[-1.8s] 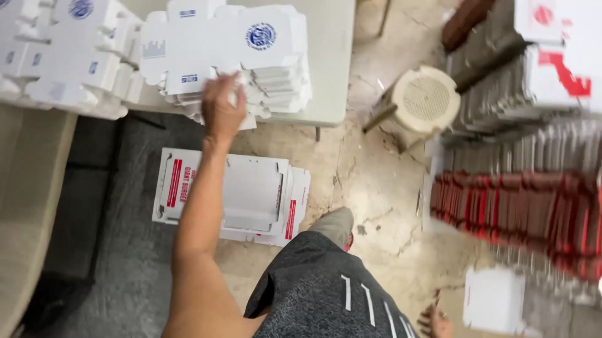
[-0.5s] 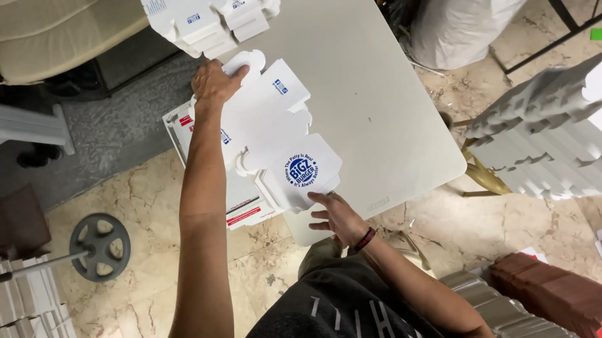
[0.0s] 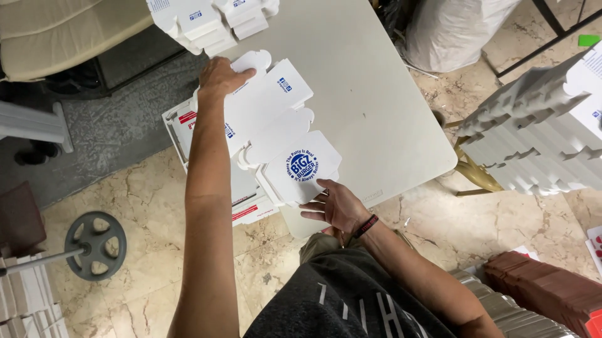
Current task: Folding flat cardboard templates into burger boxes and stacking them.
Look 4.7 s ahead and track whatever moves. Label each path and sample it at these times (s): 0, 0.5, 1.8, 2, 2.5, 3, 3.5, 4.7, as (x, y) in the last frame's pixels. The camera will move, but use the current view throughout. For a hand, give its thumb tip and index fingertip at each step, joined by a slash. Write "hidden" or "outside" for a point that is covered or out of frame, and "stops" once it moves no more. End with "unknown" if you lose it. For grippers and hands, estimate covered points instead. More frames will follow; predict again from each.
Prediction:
bundle of white burger box templates with blue logo: (268, 127) (272, 128) (410, 152) (407, 144) (413, 153) (413, 229) (385, 252) (399, 279)
left hand: (254, 71)/(229, 66) (250, 78)/(229, 65) (370, 194)/(344, 171) (370, 189)/(340, 167) (369, 188)/(358, 183) (361, 244)/(331, 224) (335, 248)/(337, 233) (374, 250)/(376, 241)
right hand: (317, 181)/(309, 185) (328, 181)/(317, 187) (461, 131)/(461, 110) (456, 126)/(466, 95) (455, 129)/(455, 106) (456, 173)/(474, 158) (419, 220)/(424, 232) (373, 265)/(388, 249)

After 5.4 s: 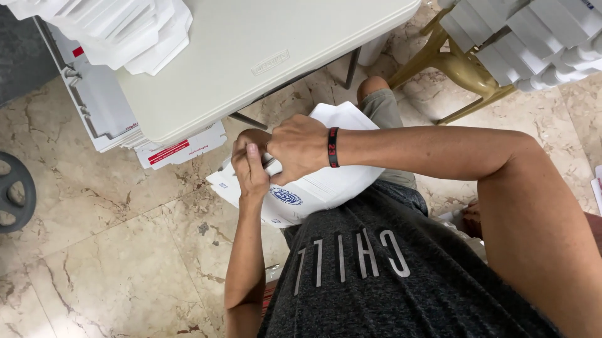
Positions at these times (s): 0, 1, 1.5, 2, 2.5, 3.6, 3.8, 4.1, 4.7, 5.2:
bundle of white burger box templates with blue logo: (310, 183) (317, 178) (322, 177) (319, 174) (320, 174) (317, 172) stops
left hand: (248, 148)/(266, 160) (240, 162)/(268, 175) (243, 163)/(271, 174) (244, 161)/(270, 172) (244, 164)/(271, 175) (247, 160)/(269, 171) stops
right hand: (275, 182)/(292, 159) (350, 172)/(332, 167) (352, 154)/(321, 126) (349, 174)/(333, 154) (352, 173)/(337, 155) (347, 181)/(334, 167) (351, 181)/(328, 162) (353, 179)/(330, 157) (351, 192)/(325, 157) (352, 182)/(326, 156)

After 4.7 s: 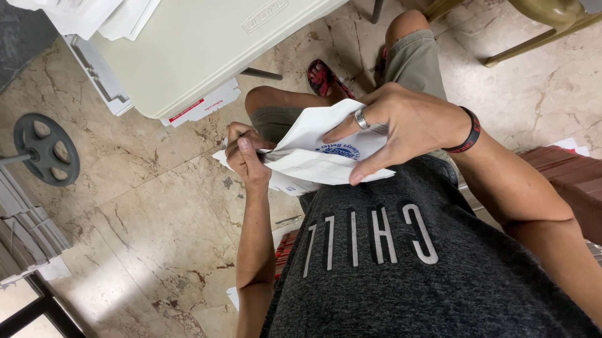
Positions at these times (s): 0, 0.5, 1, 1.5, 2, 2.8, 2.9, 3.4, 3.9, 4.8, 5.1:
right hand: (356, 184)/(327, 142) (359, 169)/(329, 138) (357, 188)/(329, 144) (357, 173)/(328, 143) (348, 139)/(326, 141) (352, 168)/(327, 137) (332, 128)/(314, 123) (338, 168)/(325, 130) (342, 168)/(323, 130) (344, 133)/(315, 134) (332, 174)/(316, 135)

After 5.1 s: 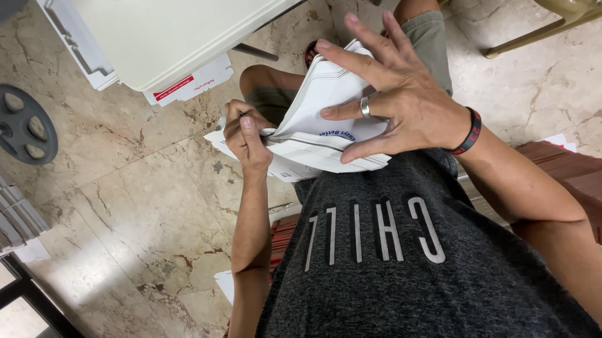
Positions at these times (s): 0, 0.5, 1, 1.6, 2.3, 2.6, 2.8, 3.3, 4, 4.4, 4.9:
right hand: (338, 161)/(323, 118) (346, 160)/(323, 117) (338, 123)/(314, 121) (349, 165)/(320, 122) (335, 119)/(313, 120) (329, 163)/(312, 122) (337, 161)/(319, 122) (340, 155)/(319, 119) (333, 175)/(313, 118) (333, 158)/(313, 122) (338, 156)/(314, 119)

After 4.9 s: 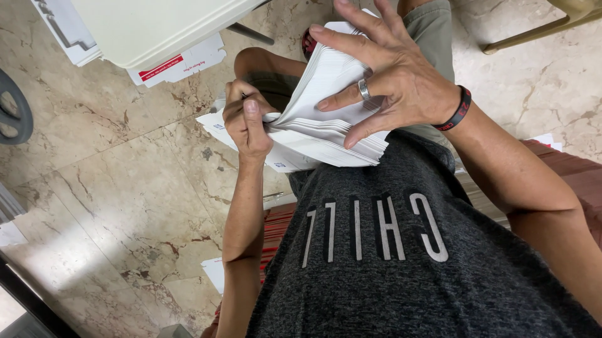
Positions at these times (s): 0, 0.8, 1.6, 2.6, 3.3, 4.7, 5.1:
right hand: (342, 149)/(318, 109) (332, 137)/(312, 111) (338, 149)/(313, 114) (329, 150)/(309, 111) (333, 144)/(312, 110) (329, 143)/(309, 117) (322, 118)/(300, 112)

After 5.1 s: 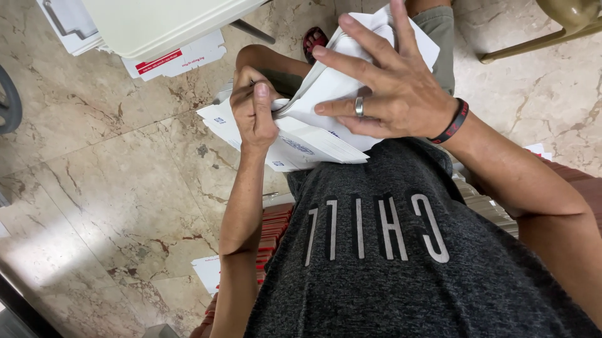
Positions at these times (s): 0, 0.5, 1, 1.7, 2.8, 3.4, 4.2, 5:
right hand: (328, 115)/(307, 107) (336, 147)/(312, 109) (340, 144)/(313, 108) (331, 132)/(309, 111) (323, 127)/(300, 113) (327, 147)/(305, 115) (324, 156)/(300, 116) (327, 142)/(310, 111)

